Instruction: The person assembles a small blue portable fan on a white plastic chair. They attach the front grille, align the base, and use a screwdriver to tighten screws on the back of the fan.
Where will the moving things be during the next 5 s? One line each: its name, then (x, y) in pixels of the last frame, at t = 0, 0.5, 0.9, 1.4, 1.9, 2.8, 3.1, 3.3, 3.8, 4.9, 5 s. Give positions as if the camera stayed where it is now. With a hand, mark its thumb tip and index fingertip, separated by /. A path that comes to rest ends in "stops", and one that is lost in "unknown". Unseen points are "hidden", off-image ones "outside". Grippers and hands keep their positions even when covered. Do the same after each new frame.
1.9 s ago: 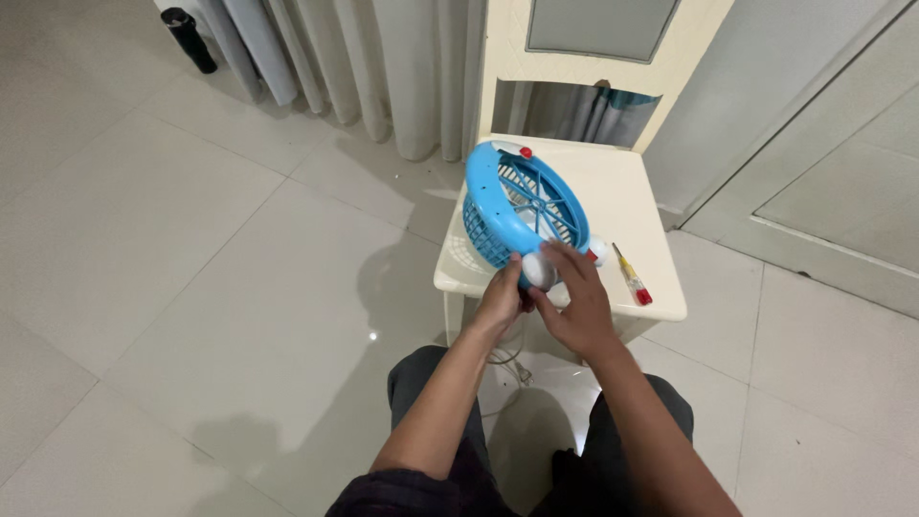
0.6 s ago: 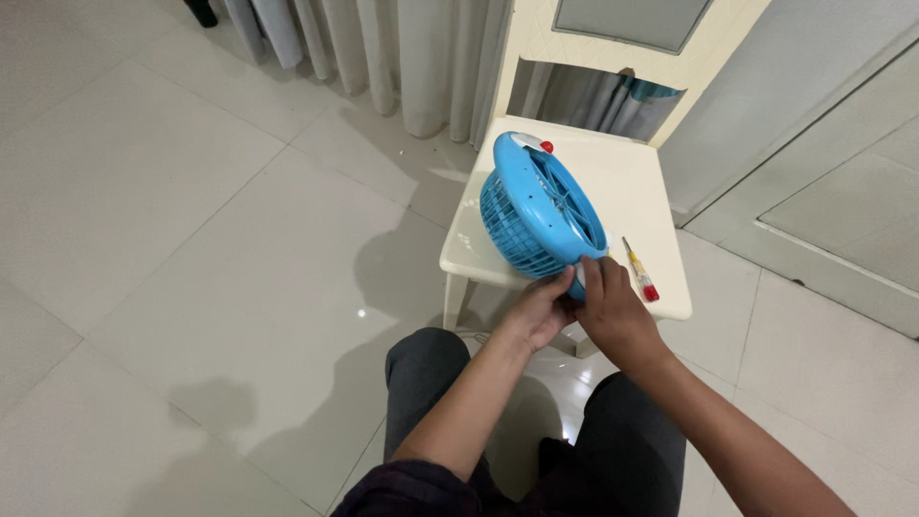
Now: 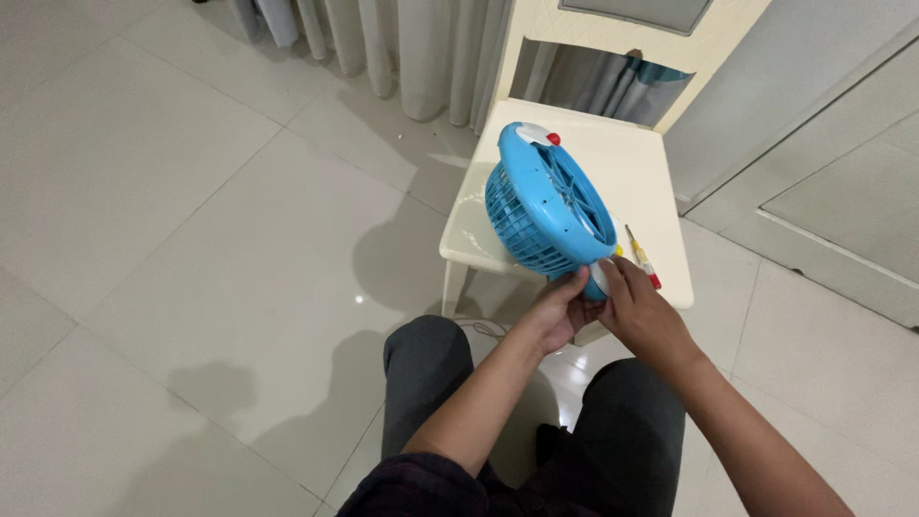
small blue portable fan: (550, 205) (546, 203) (569, 202) (562, 199) (552, 207) (565, 209) (561, 205) (568, 211) stops
left hand: (584, 264)/(599, 265) (574, 258)/(591, 260) (564, 256)/(587, 262) (528, 239)/(568, 253) (490, 216)/(512, 250) (509, 249)/(504, 219) (503, 233)/(499, 209) (518, 231)/(508, 209) (541, 207)/(518, 195) (566, 157)/(552, 150) (566, 157)/(550, 151)
right hand: (608, 299)/(607, 260) (588, 295)/(599, 255) (582, 299)/(585, 249) (591, 286)/(590, 235) (551, 282)/(572, 230) (591, 251)/(636, 203) (607, 259)/(633, 221) (620, 259)/(643, 217) (652, 233)/(655, 202) (627, 300)/(619, 253) (627, 300)/(618, 253)

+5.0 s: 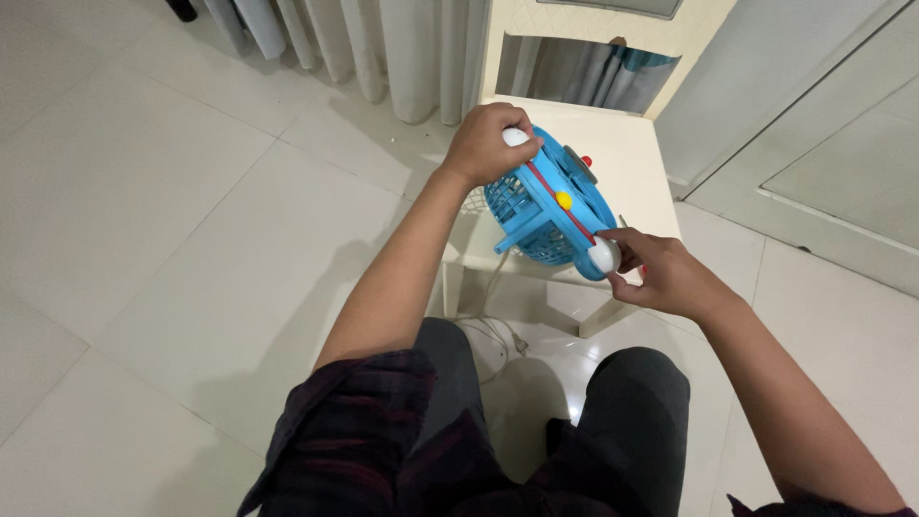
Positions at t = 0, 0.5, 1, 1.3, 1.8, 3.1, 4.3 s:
small blue portable fan: (550, 201) (550, 201) (547, 199) (548, 198) (556, 189) (554, 187) (574, 185)
left hand: (539, 145)/(524, 141) (538, 147)/(524, 140) (539, 150)/(525, 143) (533, 148)/(519, 144) (527, 158)/(510, 151) (559, 250)/(591, 247) (497, 217)/(467, 205)
right hand: (610, 282)/(598, 237) (617, 285)/(607, 239) (606, 286)/(596, 240) (615, 278)/(605, 233) (613, 277)/(602, 234) (567, 276)/(596, 250) (571, 283)/(597, 268)

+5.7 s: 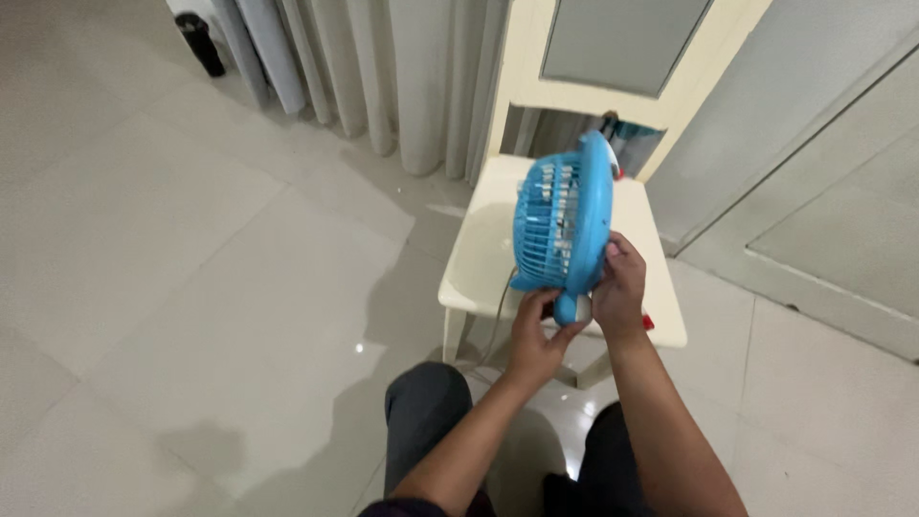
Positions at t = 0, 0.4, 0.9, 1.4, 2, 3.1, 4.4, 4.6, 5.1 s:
small blue portable fan: (564, 218) (519, 214) (527, 227) (536, 227) (541, 228) (546, 227) (548, 222) (557, 230) (562, 230)
left hand: (581, 323)/(559, 290) (553, 291)/(536, 270) (518, 288)/(539, 281) (507, 283)/(537, 280) (506, 281)/(533, 281) (516, 275)/(543, 272) (570, 304)/(561, 296) (568, 315)/(558, 302) (561, 315)/(560, 306)
right hand: (611, 245)/(593, 235) (553, 289)/(563, 256) (543, 320)/(553, 274) (531, 323)/(525, 283) (525, 319)/(526, 283) (538, 299)/(538, 268) (570, 321)/(579, 302) (567, 332)/(579, 305) (550, 339)/(589, 308)

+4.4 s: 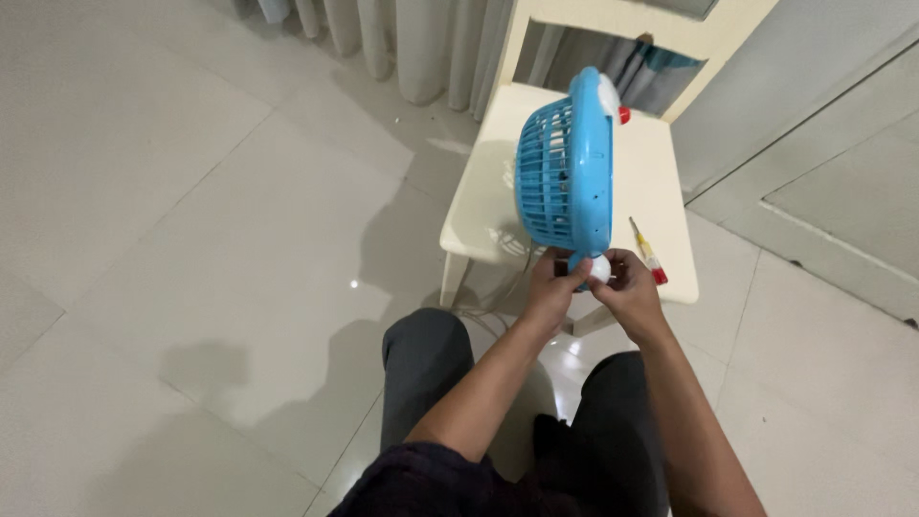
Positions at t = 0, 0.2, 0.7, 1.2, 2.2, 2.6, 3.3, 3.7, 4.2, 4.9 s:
left hand: (587, 262)/(577, 252) (585, 273)/(574, 259) (576, 273)/(574, 262) (571, 247)/(572, 244) (533, 224)/(569, 232) (558, 255)/(550, 228) (553, 249)/(561, 225) (547, 253)/(549, 238) stops
right hand: (586, 280)/(597, 259) (581, 291)/(596, 263) (563, 299)/(609, 268) (570, 278)/(601, 246) (615, 251)/(623, 234) (574, 268)/(556, 258) (551, 257)/(545, 241) (551, 254)/(552, 237) stops

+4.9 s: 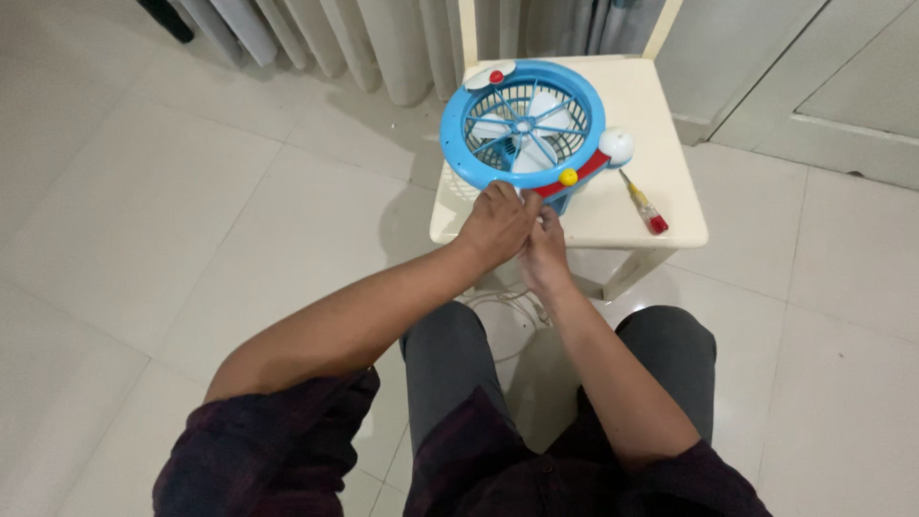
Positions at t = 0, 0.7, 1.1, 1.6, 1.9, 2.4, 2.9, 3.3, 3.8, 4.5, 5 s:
small blue portable fan: (523, 131) (523, 127) (515, 123) (520, 121) (519, 114) (518, 123) (565, 102) (526, 119) (497, 138) (500, 133) (523, 109)
yellow and red screwdriver: (645, 207) (645, 207) (645, 207) (645, 207) (645, 207) (645, 207) (645, 207) (645, 207) (639, 192) (584, 216) (533, 204)
left hand: (519, 213)/(517, 194) (522, 226)/(527, 192) (519, 222)/(509, 185) (528, 198)/(542, 206) (522, 169)/(534, 176) (482, 170)/(481, 163) (507, 173)/(520, 188) (508, 104)/(466, 98) (440, 119)/(430, 102) (442, 107)/(436, 91) (494, 78)/(468, 51)
right hand: (528, 212)/(526, 201) (534, 219)/(537, 205) (579, 204)/(569, 201) (583, 176)/(591, 142) (545, 188)/(561, 169) (578, 139)/(613, 132) (560, 138)/(620, 96) (496, 193)/(513, 153) (642, 211)/(663, 192) (589, 237)/(590, 219) (541, 216)/(544, 202)

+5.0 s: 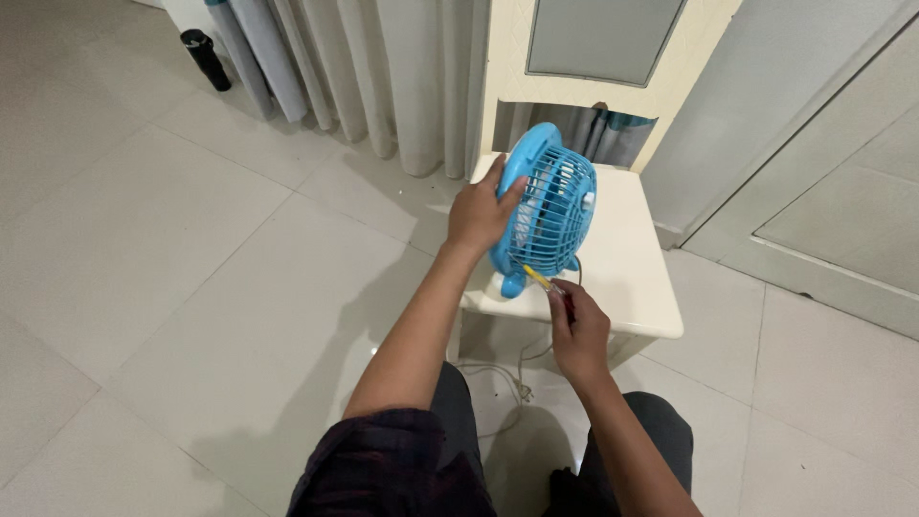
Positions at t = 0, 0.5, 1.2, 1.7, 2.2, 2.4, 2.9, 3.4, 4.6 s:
small blue portable fan: (544, 205) (522, 201) (521, 200) (544, 206) (556, 210) (562, 211) (565, 210) (580, 214) (570, 231)
yellow and red screwdriver: (546, 283) (522, 267) (519, 261) (547, 270) (561, 279) (564, 277) (564, 279) (559, 287) (585, 168)
left hand: (525, 179)/(503, 155) (486, 170)/(473, 155) (489, 171)/(475, 157) (525, 182)/(499, 157) (544, 187)/(518, 161) (547, 189)/(521, 161) (556, 188)/(528, 160) (575, 197)/(549, 160) (562, 183)/(557, 145)
right hand: (552, 294)/(555, 283) (530, 275)/(532, 266) (532, 267)/(531, 264) (569, 272)/(558, 268) (573, 290)/(580, 275) (587, 274)/(579, 271) (580, 279)/(577, 280) (563, 292)/(559, 293) (569, 182)/(584, 156)

